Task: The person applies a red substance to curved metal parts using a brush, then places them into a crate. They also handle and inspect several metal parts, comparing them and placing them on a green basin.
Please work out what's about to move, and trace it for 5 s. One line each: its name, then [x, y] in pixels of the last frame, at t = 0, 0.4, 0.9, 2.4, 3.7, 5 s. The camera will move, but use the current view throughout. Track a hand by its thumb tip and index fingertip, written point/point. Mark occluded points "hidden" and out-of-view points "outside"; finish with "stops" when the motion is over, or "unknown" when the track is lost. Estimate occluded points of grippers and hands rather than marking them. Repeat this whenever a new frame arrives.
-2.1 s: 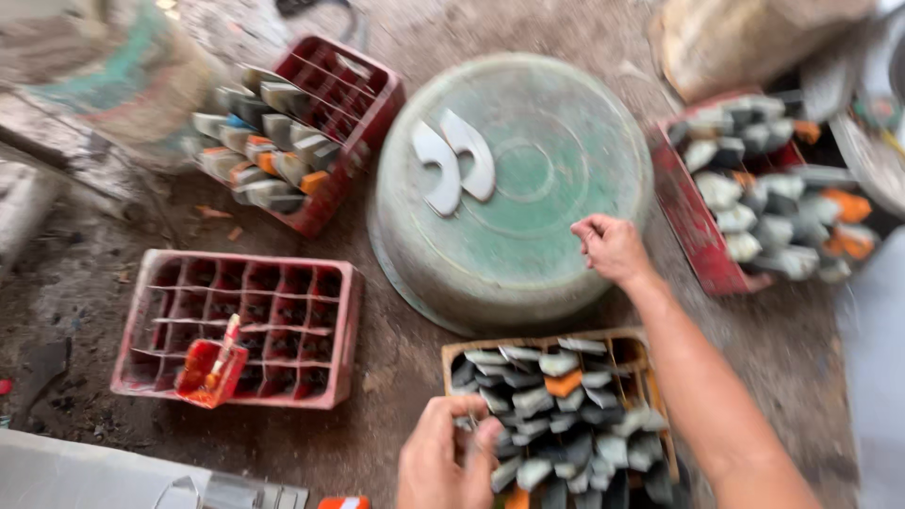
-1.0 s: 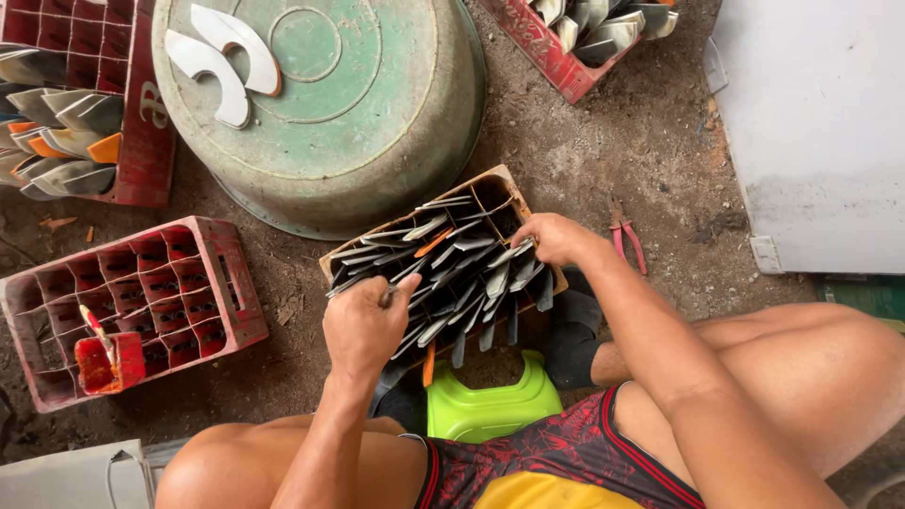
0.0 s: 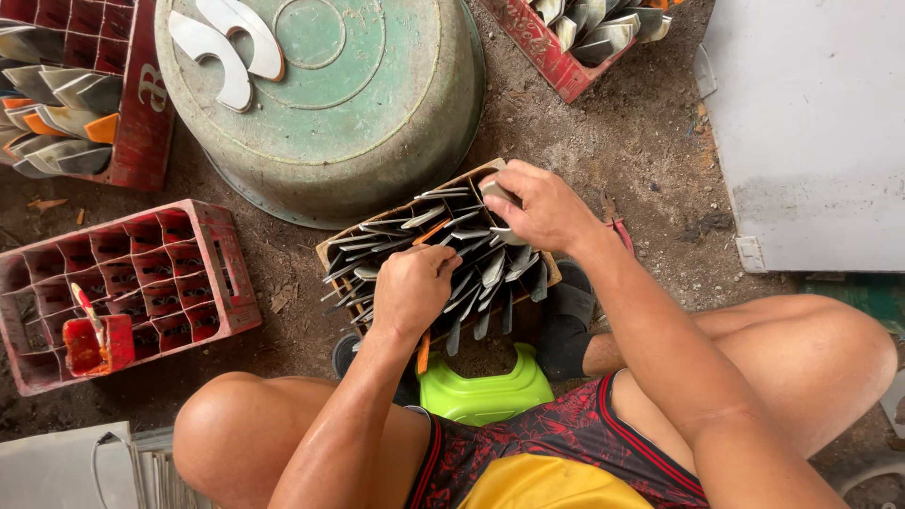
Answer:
light gray curved metal part: [498, 194] [487, 222] [443, 215] [366, 218] [416, 199] [384, 207]
dark gray curved metal part: hidden hidden [517, 265] [526, 222] [429, 164] [429, 196]
left hand: [455, 258]/[451, 251] [486, 265]/[437, 192] [458, 255]/[394, 187] [370, 235]/[369, 214] [425, 228]/[417, 215] [402, 212]/[392, 177]
right hand: [491, 203]/[489, 189] [474, 188]/[473, 173] [541, 254]/[521, 250] [516, 177]/[509, 186] [427, 178]/[415, 100] [428, 161]/[406, 78]

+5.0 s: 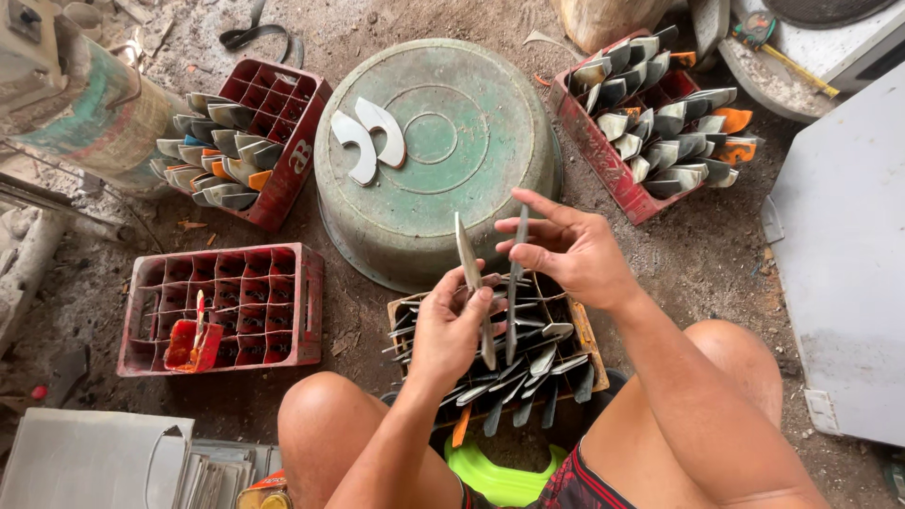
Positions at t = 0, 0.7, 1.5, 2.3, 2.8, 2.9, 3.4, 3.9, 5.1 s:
light gray curved metal part: [472, 283] [500, 299] [505, 303] [505, 294] [507, 294] [505, 292] [512, 292] [521, 308] [521, 286]
dark gray curved metal part: [515, 280] [504, 299] [510, 307] [511, 294] [512, 294] [509, 292] [515, 292] [526, 312] hidden
left hand: [487, 289]/[483, 261] [509, 305]/[511, 291] [513, 308]/[521, 311] [516, 314]/[535, 325] [511, 305]/[531, 329] [511, 306]/[529, 327] [519, 305]/[536, 324] [494, 293]/[516, 309] [469, 268]/[526, 281]
right hand: [521, 253]/[516, 194] [496, 274]/[490, 212] [505, 275]/[490, 230] [508, 302]/[497, 206] [513, 286]/[502, 214] [511, 273]/[503, 205] [512, 248]/[503, 228] [535, 222]/[519, 255] [601, 183]/[541, 218]

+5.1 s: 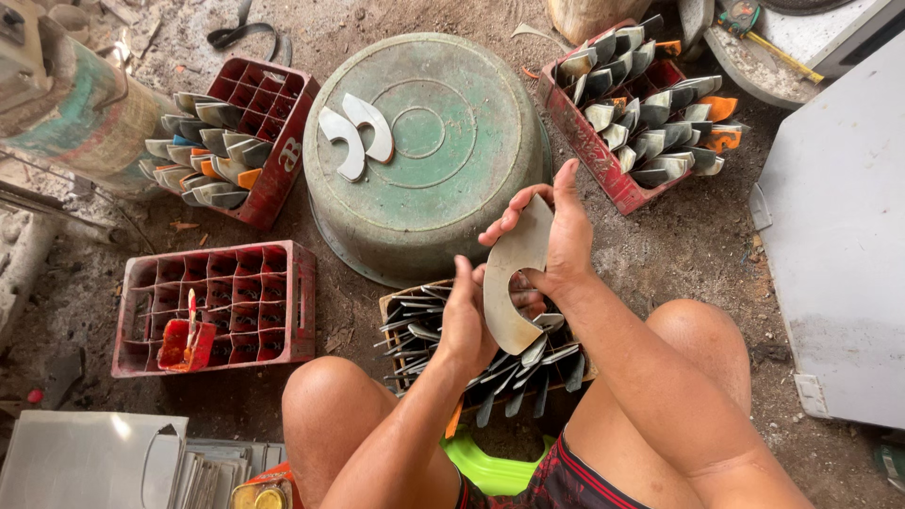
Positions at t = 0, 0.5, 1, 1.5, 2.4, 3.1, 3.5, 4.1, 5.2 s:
light gray curved metal part: [505, 273] [497, 274] [499, 269] [441, 272] [452, 273] [462, 271] [449, 262] [447, 275] [426, 265]
dark gray curved metal part: hidden hidden hidden [446, 274] [456, 275] [466, 271] [455, 261] [451, 274] [430, 264]
off-white curved metal part: hidden hidden hidden hidden [549, 323] [596, 237] [594, 223] [486, 269] [483, 243]
left hand: [453, 257]/[510, 268] [437, 260]/[508, 297] [490, 280]/[518, 274] [479, 294]/[497, 260] [472, 286]/[474, 282] [470, 282]/[476, 277] [463, 271]/[469, 264] [473, 272]/[474, 269] [437, 280]/[418, 264]
right hand: [580, 165]/[522, 204] [565, 173]/[512, 215] [542, 173]/[495, 214] [493, 269]/[480, 257] [561, 321]/[554, 308] [589, 220]/[583, 200] [595, 205]/[539, 181] [483, 239]/[455, 234] [467, 241]/[467, 209]

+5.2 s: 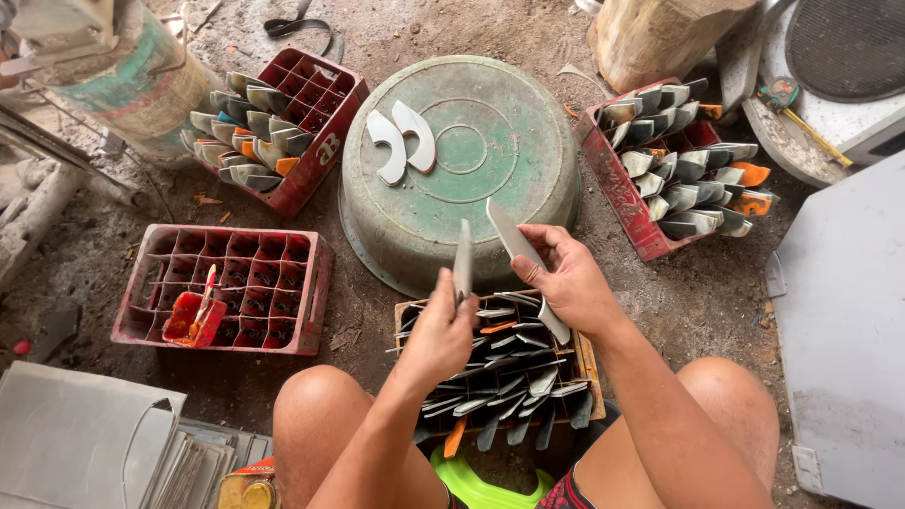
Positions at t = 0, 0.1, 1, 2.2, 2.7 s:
light gray curved metal part: [462, 276] [464, 274] [483, 297] [516, 307] [512, 304]
dark gray curved metal part: [467, 276] [469, 276] [488, 297] [519, 308] [514, 304]
off-white curved metal part: [526, 264] [529, 266] [495, 297] [523, 309] [519, 305]
left hand: [472, 292]/[453, 273] [471, 291]/[457, 280] [495, 298]/[494, 293] [525, 323]/[533, 326] [519, 323]/[526, 322]
right hand: [513, 259]/[515, 228] [516, 262]/[511, 237] [494, 290]/[487, 261] [520, 300]/[517, 223] [513, 300]/[507, 229]

